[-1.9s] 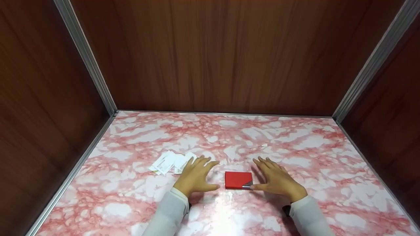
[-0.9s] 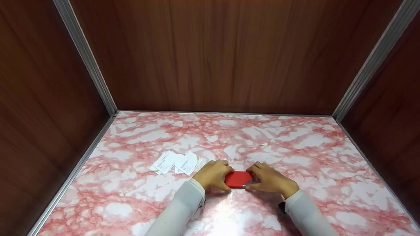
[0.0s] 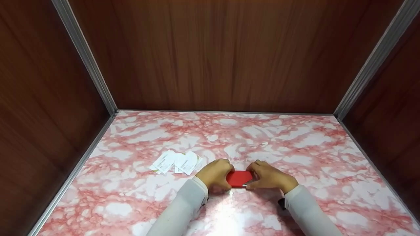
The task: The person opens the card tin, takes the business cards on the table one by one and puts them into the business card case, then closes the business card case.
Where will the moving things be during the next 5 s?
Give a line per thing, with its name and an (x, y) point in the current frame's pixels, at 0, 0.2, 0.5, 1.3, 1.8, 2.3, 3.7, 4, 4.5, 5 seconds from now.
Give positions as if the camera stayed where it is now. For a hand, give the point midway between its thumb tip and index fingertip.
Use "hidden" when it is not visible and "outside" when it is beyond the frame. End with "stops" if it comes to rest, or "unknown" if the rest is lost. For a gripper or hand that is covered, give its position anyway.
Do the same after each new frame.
left hand: (234, 178) (233, 178) (234, 179) (234, 167) (234, 157) (233, 153) (233, 169) (233, 169) (233, 168) (214, 155)

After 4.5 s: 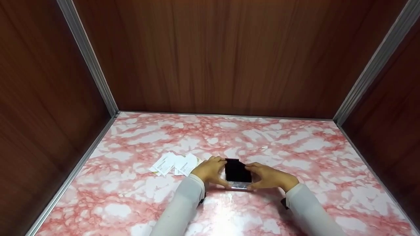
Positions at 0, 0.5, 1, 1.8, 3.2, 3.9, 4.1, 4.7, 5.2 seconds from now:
white business card: (188, 165) (190, 163) (192, 161) (191, 162) (194, 157) (226, 162) (232, 166) (240, 173) (239, 173)
left hand: (232, 172) (214, 158) (195, 157) (193, 163) (197, 153) (225, 156) (233, 160) (241, 165) (240, 166)

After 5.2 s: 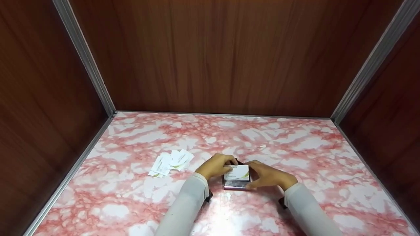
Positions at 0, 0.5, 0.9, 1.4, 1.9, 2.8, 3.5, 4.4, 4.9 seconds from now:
left hand: (239, 165) (239, 170) (240, 174) (239, 175) (239, 175) (193, 150) (184, 157) (184, 156) (184, 153)

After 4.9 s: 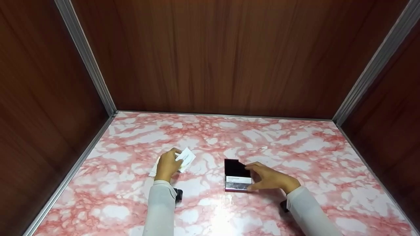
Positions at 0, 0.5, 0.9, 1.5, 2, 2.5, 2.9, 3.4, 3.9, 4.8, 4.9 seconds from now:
white business card: (186, 158) (187, 156) (201, 151) (227, 155) (242, 167) (242, 172) (241, 173) (240, 174) (241, 177) stops
left hand: (185, 154) (189, 151) (200, 146) (224, 148) (240, 159) (242, 164) (240, 165) (238, 166) (238, 170) (239, 175) (239, 175)

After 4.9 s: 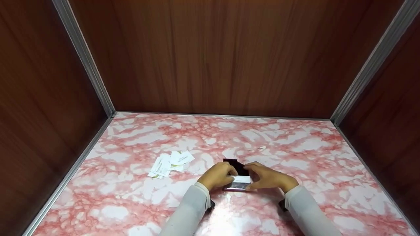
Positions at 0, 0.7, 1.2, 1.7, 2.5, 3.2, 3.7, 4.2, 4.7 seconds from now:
left hand: (238, 175) (238, 175) (232, 169) (213, 159) (185, 158) (185, 157) (185, 158) (185, 157) (186, 152)

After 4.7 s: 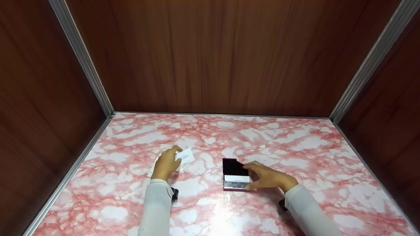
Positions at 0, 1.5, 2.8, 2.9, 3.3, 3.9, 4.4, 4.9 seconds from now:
red business card case: (236, 176) (236, 176) (236, 183) (236, 184) (236, 185) (236, 184) (237, 180) (237, 177)
white business card: (185, 157) (211, 156) (238, 170) (239, 171) (239, 174) (240, 176) stops
left hand: (185, 152) (210, 149) (234, 163) (235, 164) (236, 166) (236, 170) (237, 174) (237, 175)

